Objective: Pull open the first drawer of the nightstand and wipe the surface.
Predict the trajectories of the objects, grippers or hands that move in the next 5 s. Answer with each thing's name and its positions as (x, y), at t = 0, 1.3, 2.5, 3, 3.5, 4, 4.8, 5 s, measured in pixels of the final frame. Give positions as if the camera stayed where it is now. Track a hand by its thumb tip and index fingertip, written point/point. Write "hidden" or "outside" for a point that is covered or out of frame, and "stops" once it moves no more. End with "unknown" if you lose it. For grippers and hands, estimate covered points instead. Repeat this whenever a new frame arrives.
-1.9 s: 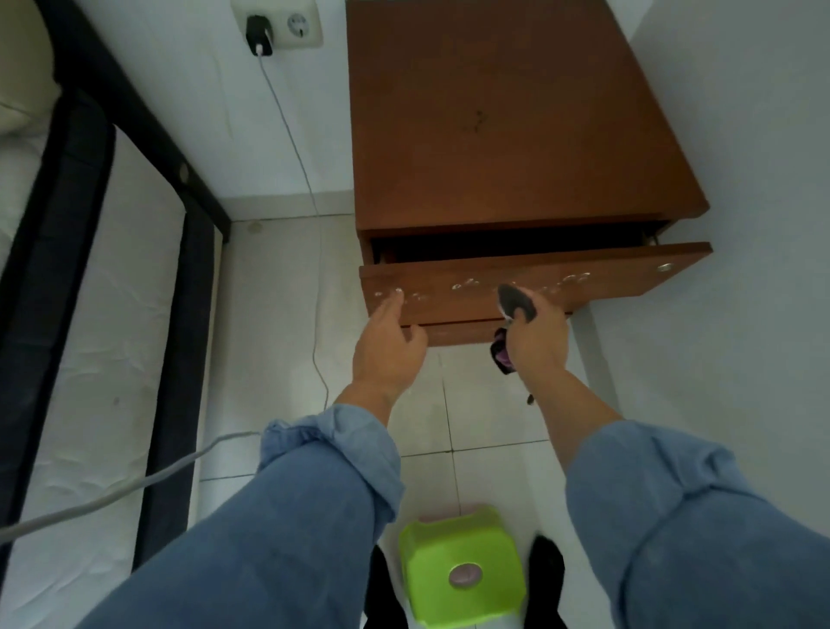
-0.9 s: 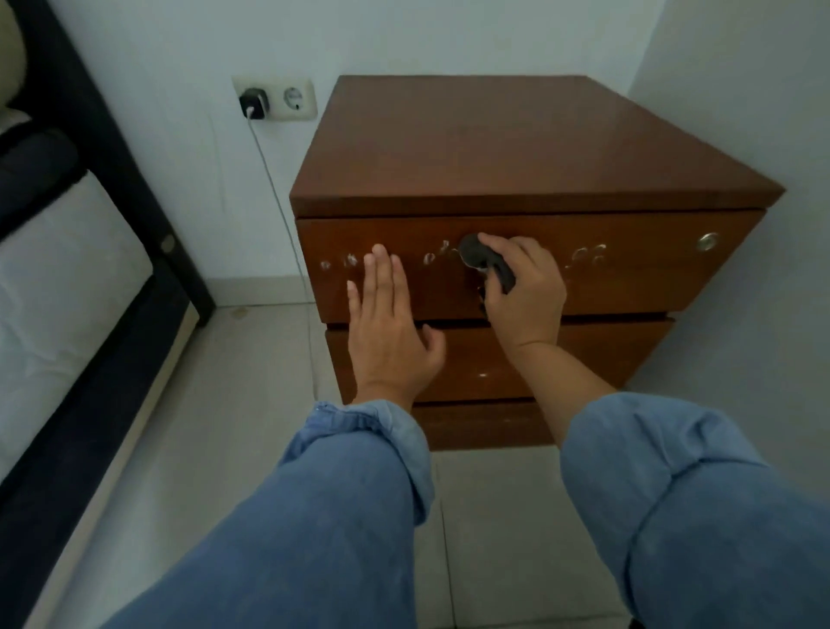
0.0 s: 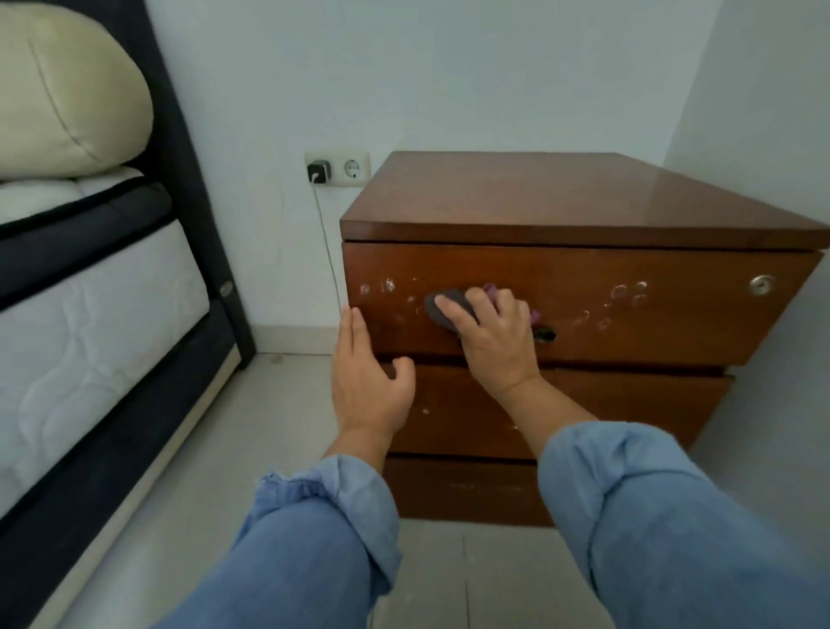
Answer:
grey and purple cleaning cloth: (464, 310) (402, 331) (569, 252) (572, 372) (625, 289) (656, 353) (737, 327) (776, 268)
left hand: (399, 353)/(351, 305) (347, 344)/(362, 331) (526, 402)/(522, 346) (529, 413)/(526, 355) (580, 319)/(599, 250) (608, 325)/(615, 249) (670, 328)/(663, 251) (682, 322)/(675, 258)
right hand: (471, 325)/(447, 293) (399, 343)/(380, 319) (586, 269)/(570, 239) (592, 389)/(567, 367) (645, 305)/(629, 276) (678, 371)/(653, 344) (761, 350)/(742, 314) (806, 288)/(788, 251)

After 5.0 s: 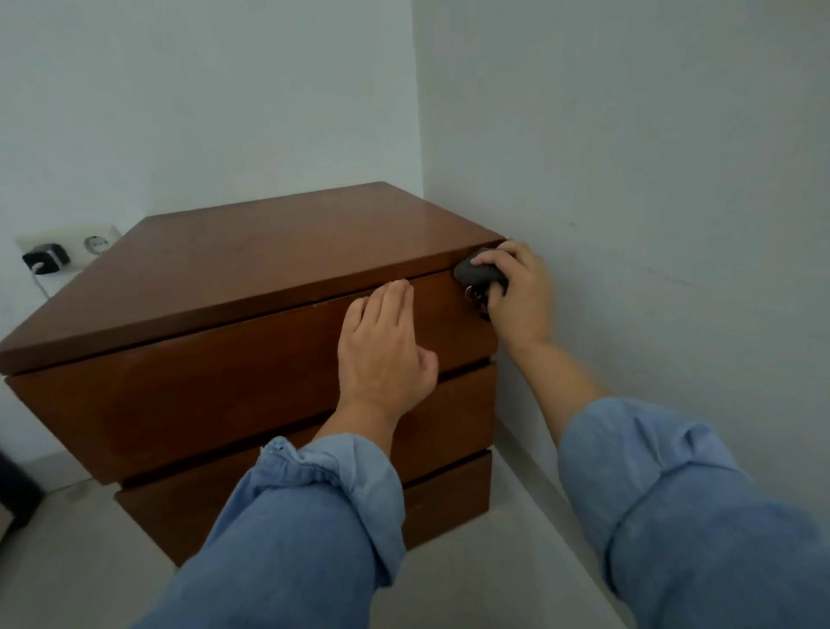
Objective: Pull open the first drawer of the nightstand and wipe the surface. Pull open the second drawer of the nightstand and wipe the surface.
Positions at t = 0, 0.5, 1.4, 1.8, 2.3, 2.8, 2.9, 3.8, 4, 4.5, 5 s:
grey and purple cleaning cloth: (479, 278) (482, 368) (379, 308) (334, 326) (304, 396) (380, 448) (380, 455) (412, 484) (423, 461) (487, 394) (436, 423)
plain wooden drawer: (331, 460) (331, 460) (331, 460) (331, 460) (331, 460) (331, 469) (332, 468) (341, 501) (336, 509) (327, 508) (338, 503)
left hand: (418, 348)/(402, 290) (428, 360)/(406, 291) (271, 489)/(251, 426) (283, 499)/(251, 430) (282, 508)/(251, 432) (286, 483)/(251, 423) (291, 481)/(254, 425) (300, 465)/(255, 428) (315, 473)/(281, 427) (418, 477)/(392, 403) (402, 483)/(380, 406)
right hand: (501, 289)/(481, 262) (499, 381)/(479, 361) (379, 304)/(387, 278) (331, 317)/(335, 291) (305, 381)/(278, 371) (383, 451)/(381, 390) (388, 455)/(380, 390) (398, 460)/(380, 391) (408, 444)/(399, 399) (498, 387)/(482, 367) (438, 437)/(430, 388)

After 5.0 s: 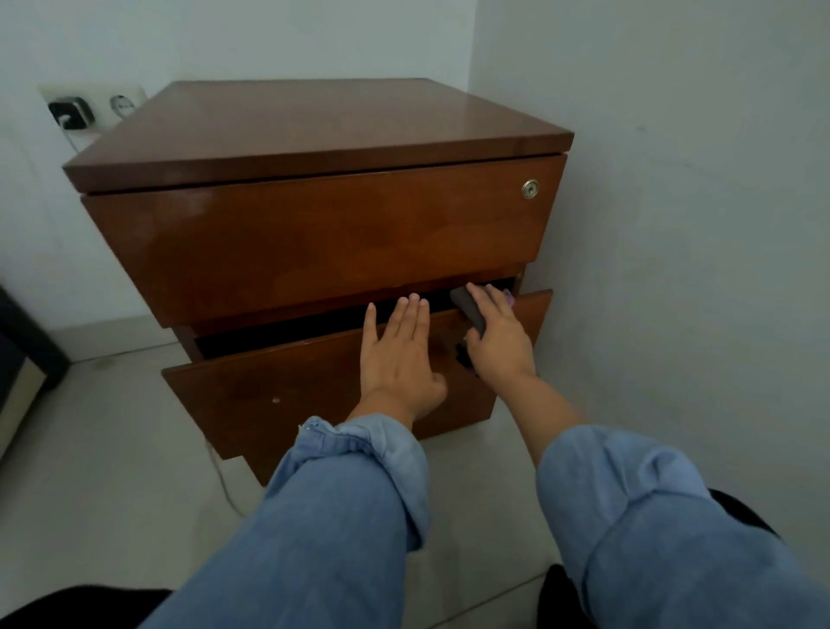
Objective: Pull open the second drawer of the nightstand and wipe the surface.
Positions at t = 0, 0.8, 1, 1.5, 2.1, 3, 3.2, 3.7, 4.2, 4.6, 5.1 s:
grey and purple cleaning cloth: (472, 315) (449, 299) (409, 306) (391, 314) (352, 325) (234, 352) (186, 358) (316, 346) (335, 334) (247, 335) (246, 381)
plain wooden drawer: (376, 372) (368, 365) (367, 362) (369, 363) (366, 367) (367, 358) (371, 358) (372, 356) (376, 346) (369, 348) (369, 348)
left hand: (438, 361)/(423, 290) (342, 379)/(303, 304) (342, 381)/(304, 306) (282, 382)/(247, 311) (283, 390)/(247, 318) (195, 397)/(177, 352) (185, 404)/(184, 356) (235, 415)/(209, 345) (256, 403)/(229, 335) (193, 420)/(174, 396) (185, 399)/(198, 384)
right hand: (472, 327)/(469, 282) (455, 280)/(468, 279) (418, 285)/(424, 282) (394, 292)/(402, 285) (352, 309)/(364, 295) (226, 334)/(238, 313) (172, 340)/(180, 321) (329, 351)/(313, 314) (344, 334)/(337, 303) (266, 347)/(227, 317) (267, 406)/(217, 385)

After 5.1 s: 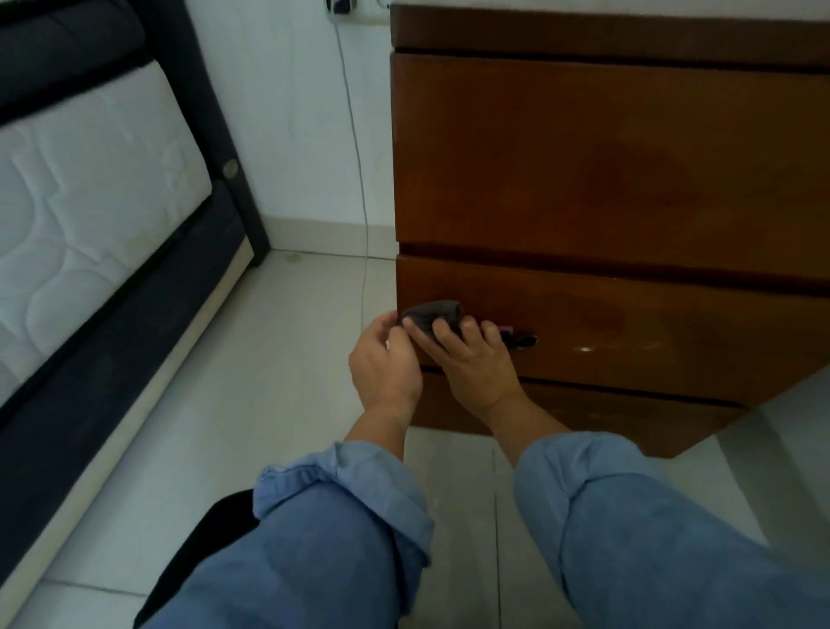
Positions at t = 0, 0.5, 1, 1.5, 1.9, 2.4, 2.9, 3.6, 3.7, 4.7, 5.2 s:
grey and purple cleaning cloth: (444, 323) (497, 293) (451, 364) (537, 322) (536, 333) (544, 405) (597, 332) (652, 347) (679, 308) (752, 321) (704, 374)
left hand: (392, 325)/(400, 311) (418, 334)/(408, 310) (418, 336)/(397, 308) (471, 350)/(473, 286) (510, 311)/(519, 265) (507, 312)/(515, 264) (553, 319)/(574, 269) (596, 349)/(628, 278) (617, 358)/(661, 281) (685, 348)/(709, 269) (681, 344)/(698, 280)
right hand: (454, 357)/(417, 319) (505, 312)/(497, 275) (454, 374)/(442, 361) (549, 337)/(544, 304) (550, 347)/(541, 316) (557, 414)/(547, 383) (615, 347)/(603, 321) (666, 362)/(657, 327) (697, 325)/(690, 290) (774, 343)/(764, 305) (717, 395)/(706, 364)

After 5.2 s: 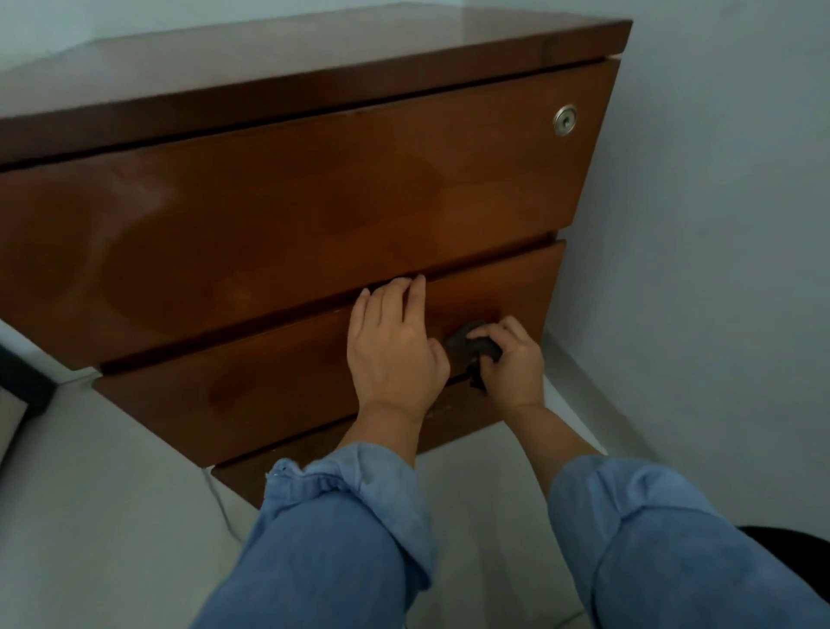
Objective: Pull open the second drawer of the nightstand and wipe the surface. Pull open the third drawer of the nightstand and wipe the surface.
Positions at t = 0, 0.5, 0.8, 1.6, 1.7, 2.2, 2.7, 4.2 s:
grey and purple cleaning cloth: (475, 349) (537, 310) (520, 307) (565, 277) (559, 297) (533, 390) (456, 417) (413, 478)
plain wooden drawer: (421, 424) (421, 424) (421, 424) (421, 424) (421, 424) (421, 424) (421, 424) (403, 428)
left hand: (422, 344)/(412, 283) (480, 327)/(487, 258) (481, 321)/(488, 265) (516, 305)/(524, 250) (515, 312)/(521, 254) (517, 314)/(521, 252) (401, 433)/(404, 390) (364, 472)/(318, 423)
right hand: (491, 362)/(472, 340) (546, 329)/(540, 296) (536, 321)/(520, 298) (578, 286)/(563, 263) (574, 308)/(560, 282) (539, 397)/(521, 383) (462, 424)/(447, 384) (417, 469)/(410, 394)

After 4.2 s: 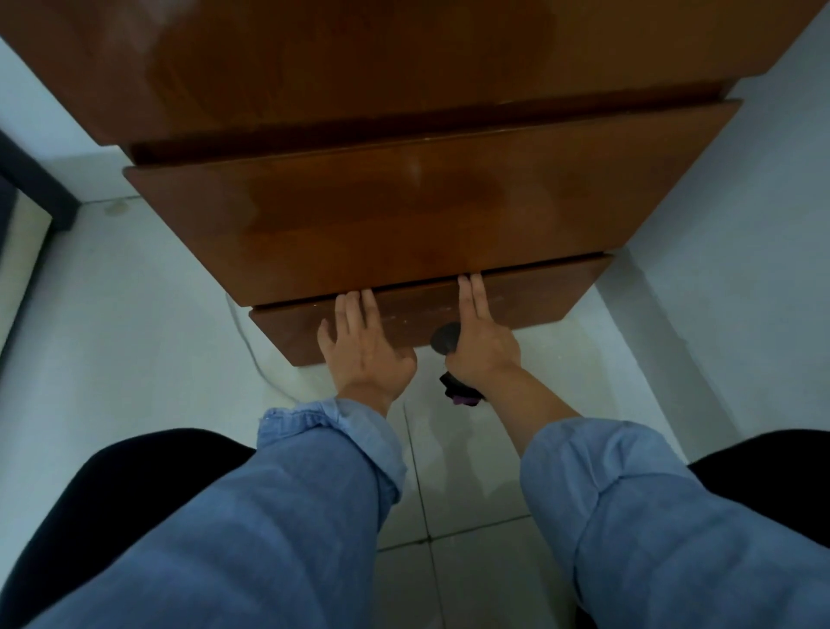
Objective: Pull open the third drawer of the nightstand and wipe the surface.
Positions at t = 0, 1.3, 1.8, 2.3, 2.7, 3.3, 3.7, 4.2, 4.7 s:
grey and purple cleaning cloth: (453, 358) (463, 349) (555, 308) (600, 281) (541, 301) (481, 314) (460, 316) (409, 329) (361, 342)
plain wooden drawer: (431, 313) (435, 326) (431, 327) (447, 318) (450, 320) (436, 326) (427, 329) (415, 334) (393, 340)
left hand: (404, 342)/(362, 284) (410, 311)/(369, 303) (495, 333)/(477, 271) (535, 356)/(518, 281) (515, 343)/(503, 274) (408, 358)/(386, 292) (362, 355)/(330, 297) (345, 359)/(307, 302) (255, 340)/(279, 336)
right hand: (458, 350)/(465, 273) (452, 330)/(454, 274) (558, 306)/(562, 280) (618, 286)/(610, 259) (559, 308)/(545, 267) (487, 326)/(494, 274) (474, 337)/(467, 275) (419, 351)/(418, 286) (367, 360)/(362, 293)

